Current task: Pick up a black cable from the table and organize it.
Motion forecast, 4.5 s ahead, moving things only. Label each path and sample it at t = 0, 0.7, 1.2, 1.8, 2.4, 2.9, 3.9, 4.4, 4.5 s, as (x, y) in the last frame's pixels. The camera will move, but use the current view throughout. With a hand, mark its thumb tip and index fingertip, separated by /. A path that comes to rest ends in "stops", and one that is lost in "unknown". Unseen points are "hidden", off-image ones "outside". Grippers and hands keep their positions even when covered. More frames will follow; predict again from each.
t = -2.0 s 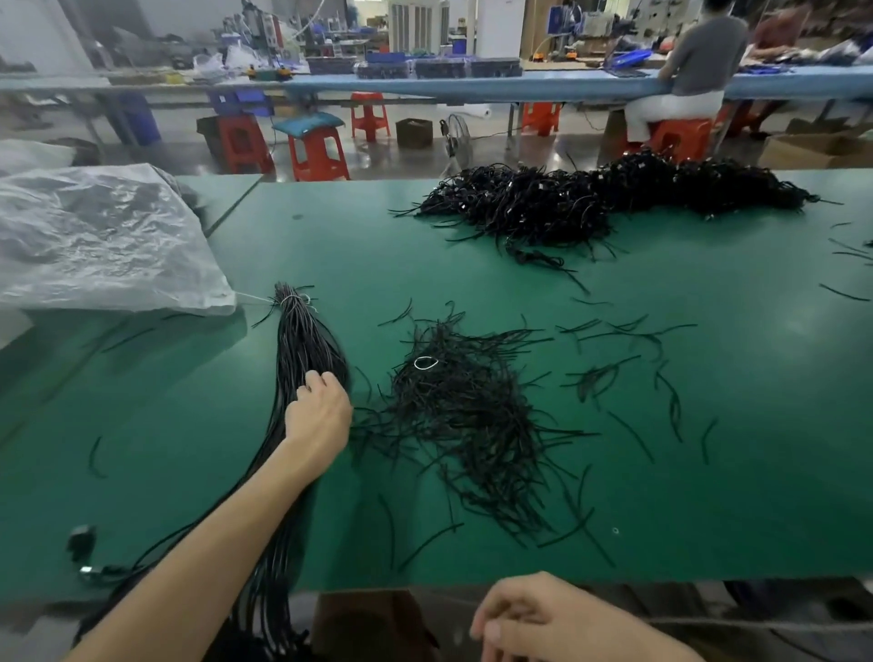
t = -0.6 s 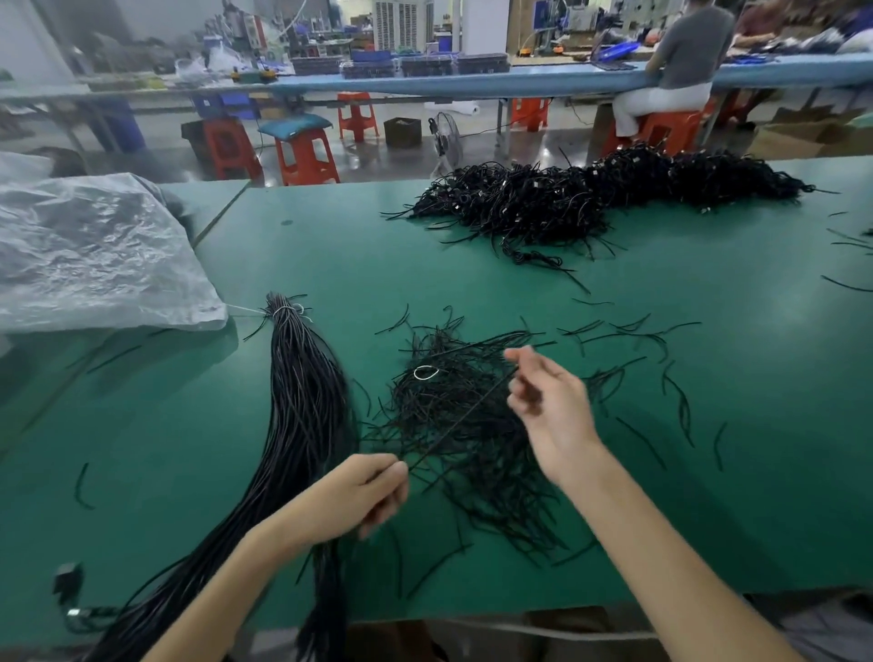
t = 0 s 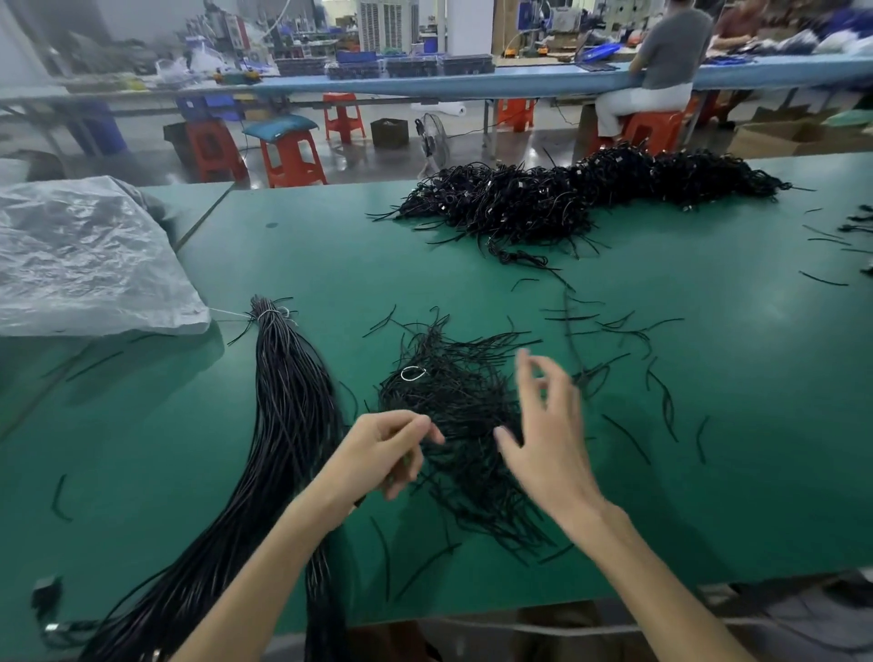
black USB cable: (443, 437) (412, 446) (410, 479) (445, 468) (423, 458) (404, 453) (419, 486) (397, 454) (397, 456)
left hand: (427, 415)/(439, 441) (388, 413)/(410, 427) (433, 481)/(435, 526) (446, 456)/(474, 448) (429, 449)/(424, 506) (383, 421)/(424, 410) (426, 468)/(457, 459) (391, 430)/(438, 422) (375, 420)/(422, 405)
right hand: (492, 424)/(526, 346) (441, 476)/(442, 500) (460, 439)/(510, 481) (454, 386)/(496, 439) (468, 415)/(499, 471) (413, 424)/(412, 464) (444, 383)/(457, 438) (405, 437)/(415, 489) (417, 454)/(426, 500)

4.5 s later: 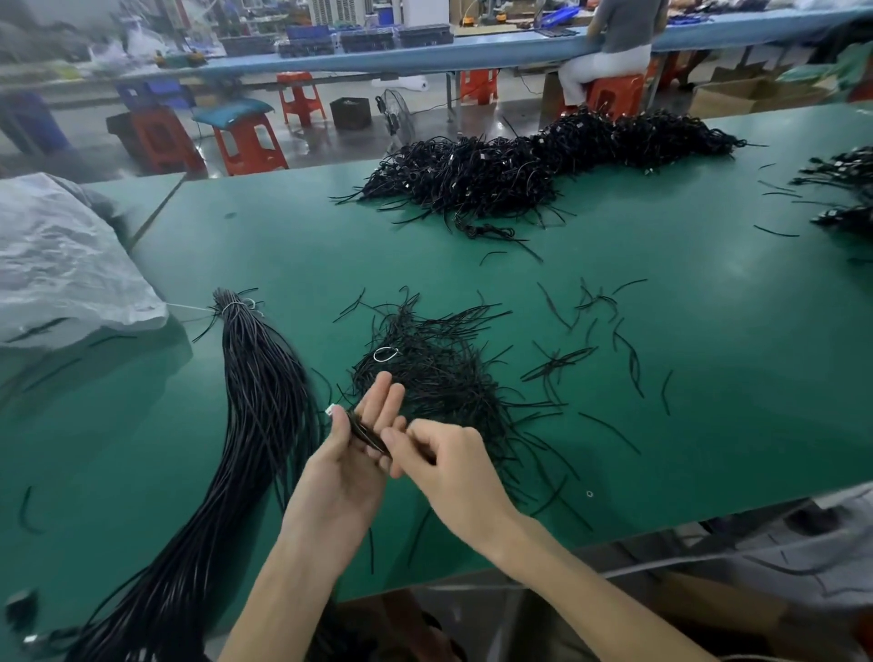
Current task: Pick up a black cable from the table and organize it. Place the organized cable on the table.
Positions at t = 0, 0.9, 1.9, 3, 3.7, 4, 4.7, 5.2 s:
black USB cable: (368, 435) (396, 454) (406, 451) (412, 451) (359, 423) (359, 422) (387, 426) (395, 431)
black twist tie: hidden hidden hidden hidden hidden (468, 403) (396, 430) (402, 440)
left hand: (344, 402)/(391, 383) (395, 444)/(427, 451) (409, 450)/(395, 460) (414, 452)/(406, 467) (354, 423)/(352, 448) (355, 425)/(354, 447) (380, 417)/(376, 456) (388, 417)/(384, 462)
right hand: (387, 431)/(400, 475) (400, 475)/(408, 463) (420, 457)/(422, 460) (421, 450)/(415, 448) (453, 414)/(465, 415) (472, 397)/(484, 411) (395, 429)/(405, 442) (398, 446)/(414, 455)

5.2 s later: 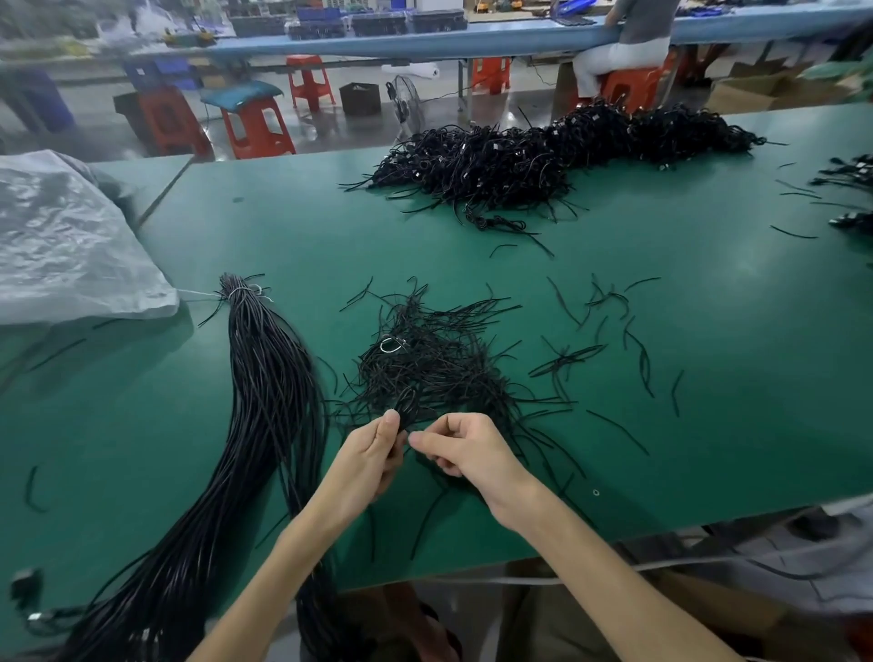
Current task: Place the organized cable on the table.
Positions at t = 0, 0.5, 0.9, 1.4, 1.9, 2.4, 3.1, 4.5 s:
black USB cable: (402, 422) (420, 429) (403, 432) (405, 433) (407, 436) (406, 437) (391, 416) (407, 396)
black twist tie: (409, 431) (437, 389) (420, 411) (418, 391) (425, 411) (422, 425) (415, 423) (420, 403)
left hand: (396, 407)/(390, 452) (415, 423)/(398, 469) (402, 419)/(388, 460) (401, 431)/(389, 469) (401, 421)/(404, 465) (386, 426)/(410, 421) (402, 409)/(424, 411) (404, 399)/(424, 391)
right hand: (405, 437)/(421, 447) (406, 448)/(398, 397) (406, 450)/(407, 429) (409, 444)/(415, 440) (417, 442)/(432, 444) (422, 431)/(441, 436) (408, 436)/(431, 438) (423, 413)/(433, 415)

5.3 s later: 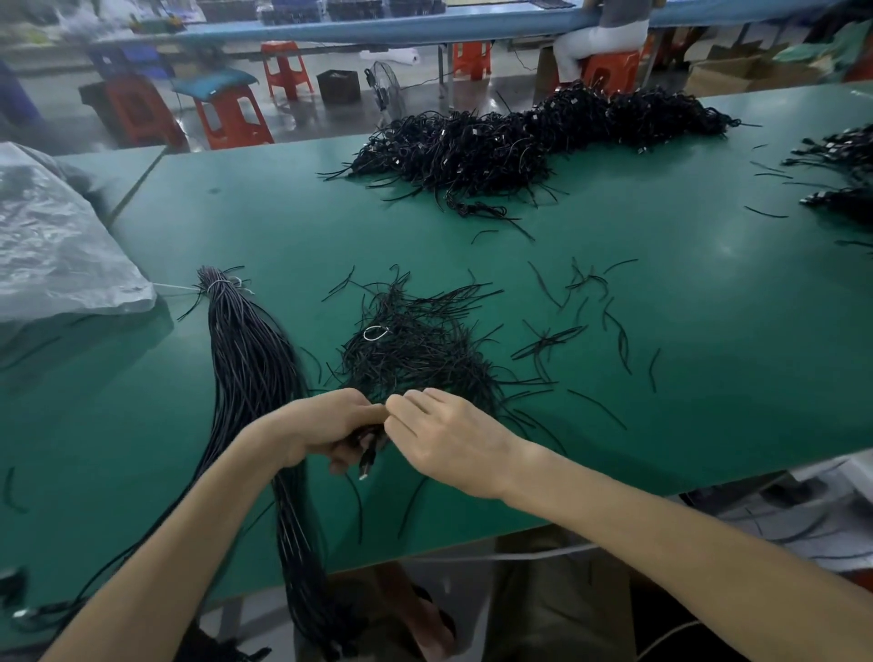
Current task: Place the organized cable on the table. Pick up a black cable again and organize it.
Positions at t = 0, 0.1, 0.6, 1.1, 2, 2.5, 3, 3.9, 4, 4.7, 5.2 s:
black USB cable: (371, 437) (375, 434) (380, 436) (400, 424) (512, 338) (515, 332) (532, 319) stops
black USB cable: hidden hidden hidden hidden hidden (285, 405) (382, 347) (369, 377) (392, 387) (352, 367) (401, 406)
black twist tie: (386, 414) (394, 412) (401, 425) hidden hidden hidden hidden hidden hidden hidden hidden
left hand: (397, 413)/(372, 443) (404, 403)/(379, 443) (392, 392)/(386, 421) (407, 427)/(415, 437) (300, 417)/(278, 425) (286, 398)/(282, 416) (404, 341)/(401, 361) (343, 368)/(354, 398) (384, 381)/(390, 409) (327, 336)/(362, 346) (429, 404)/(428, 447)
right hand: (415, 415)/(403, 431) (412, 414)/(410, 420) (407, 423)/(419, 419) (422, 422)/(418, 397) (528, 374)/(546, 349) (536, 345)/(546, 350) (512, 352)/(534, 295) (451, 362)/(460, 304) (422, 375)/(431, 303) (393, 395)/(406, 432) (383, 358)/(430, 404)

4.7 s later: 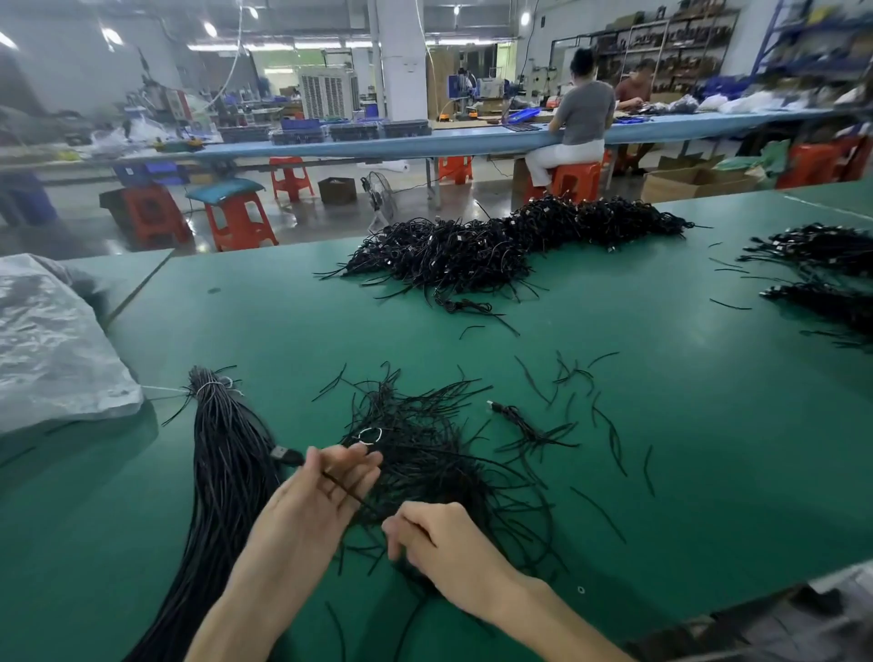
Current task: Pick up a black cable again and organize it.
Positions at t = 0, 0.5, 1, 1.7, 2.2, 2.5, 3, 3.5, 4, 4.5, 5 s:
black USB cable: (341, 486) (391, 529) (387, 524) (362, 487) (346, 492) (396, 514) (375, 511) (353, 513) (369, 543) (375, 531) (375, 543)
left hand: (316, 453)/(352, 463) (420, 527)/(419, 577) (418, 520)/(444, 552) (369, 485)/(366, 547) (328, 454)/(351, 436) (420, 514)/(412, 575) (363, 475)/(406, 473) (336, 467)/(343, 476) (370, 532)/(399, 534) (378, 516)/(407, 512) (373, 545)/(398, 522)
right hand: (383, 516)/(396, 557) (373, 477)/(421, 523) (375, 457)/(421, 505) (420, 462)/(456, 509) (382, 495)/(411, 550) (420, 443)/(446, 489) (388, 457)/(382, 516) (353, 524)/(368, 517) (364, 564)/(361, 533) (381, 540)/(370, 510) (368, 549)/(356, 524)

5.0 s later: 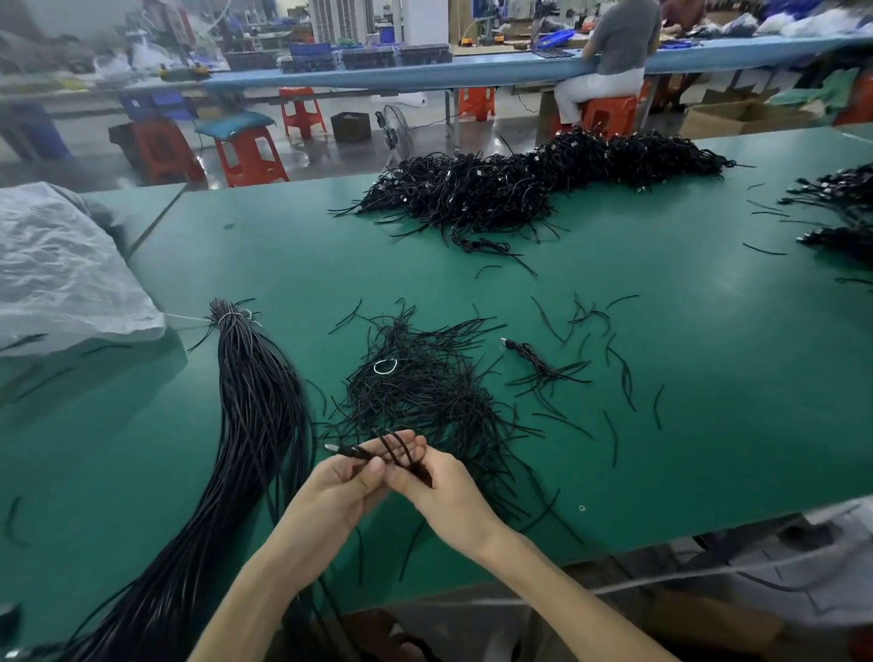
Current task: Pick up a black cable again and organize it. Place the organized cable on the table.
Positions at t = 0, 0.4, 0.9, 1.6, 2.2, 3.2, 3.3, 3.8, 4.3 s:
black USB cable: (389, 459) (385, 472) (392, 459) (399, 471) (406, 489) (415, 483) (416, 483) (383, 444) (386, 436)
left hand: (387, 460)/(411, 442) (388, 462)/(411, 464) (401, 462)/(419, 481) (402, 482)/(377, 460) (416, 497)/(410, 499) (414, 481)/(414, 509) (413, 480)/(405, 509) (378, 437)/(381, 469) (384, 439)/(387, 473)
right hand: (382, 463)/(371, 442) (381, 484)/(367, 458) (392, 497)/(400, 471) (406, 491)/(425, 499) (461, 489)/(433, 483) (431, 473)/(424, 474) (432, 473)/(421, 474) (450, 416)/(466, 416) (446, 404)/(449, 413)

